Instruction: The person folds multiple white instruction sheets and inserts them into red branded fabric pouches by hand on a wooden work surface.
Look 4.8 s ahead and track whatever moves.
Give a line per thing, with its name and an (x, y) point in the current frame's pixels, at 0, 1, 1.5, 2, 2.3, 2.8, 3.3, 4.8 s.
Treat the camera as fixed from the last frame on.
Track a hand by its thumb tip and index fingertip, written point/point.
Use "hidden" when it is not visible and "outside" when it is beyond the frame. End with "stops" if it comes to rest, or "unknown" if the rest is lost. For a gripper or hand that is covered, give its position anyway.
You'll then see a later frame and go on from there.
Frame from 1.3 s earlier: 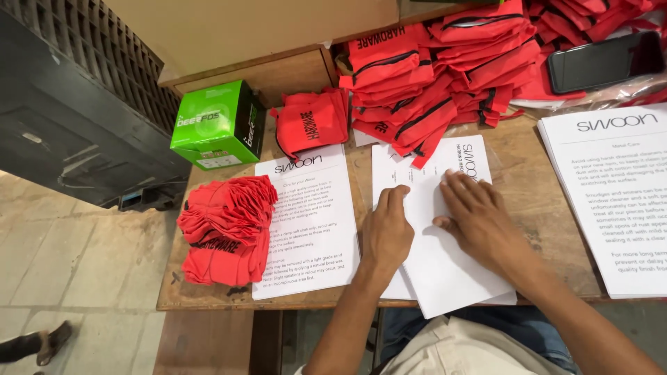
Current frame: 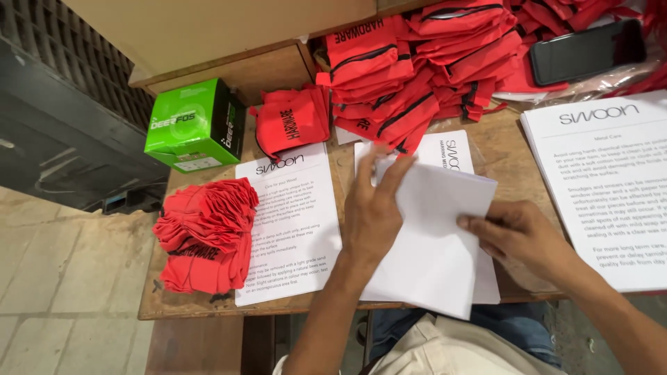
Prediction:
folded white instruction sheet: (429, 234) (405, 208) (403, 210) (402, 207) stops
left hand: (389, 189)/(415, 160) (425, 270)/(413, 254) (422, 264)/(409, 247) (424, 266)/(412, 250) (435, 248)/(418, 252) (434, 234)/(445, 199) (425, 238)/(447, 205) (419, 260)/(426, 224)
right hand: (468, 226)/(463, 222) (455, 234)/(419, 211) (451, 233)/(416, 210) (454, 234)/(413, 210) (456, 232)/(432, 197) (476, 254)/(457, 230) (481, 234)/(475, 214) (483, 242)/(473, 229)

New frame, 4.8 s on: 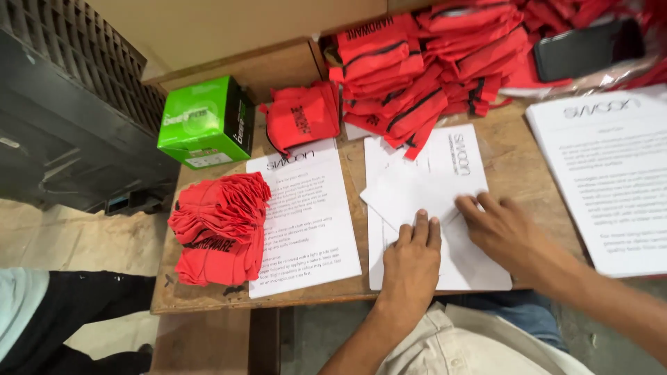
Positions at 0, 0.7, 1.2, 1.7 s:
folded white instruction sheet: (410, 198) (399, 194) (402, 201) (380, 212)
left hand: (423, 252)/(431, 218) (414, 258)/(423, 226) (417, 256)/(425, 234) (354, 233)/(351, 231)
right hand: (484, 237)/(475, 224) (439, 214)/(452, 203) (434, 219)/(446, 196) (413, 195)/(399, 188)

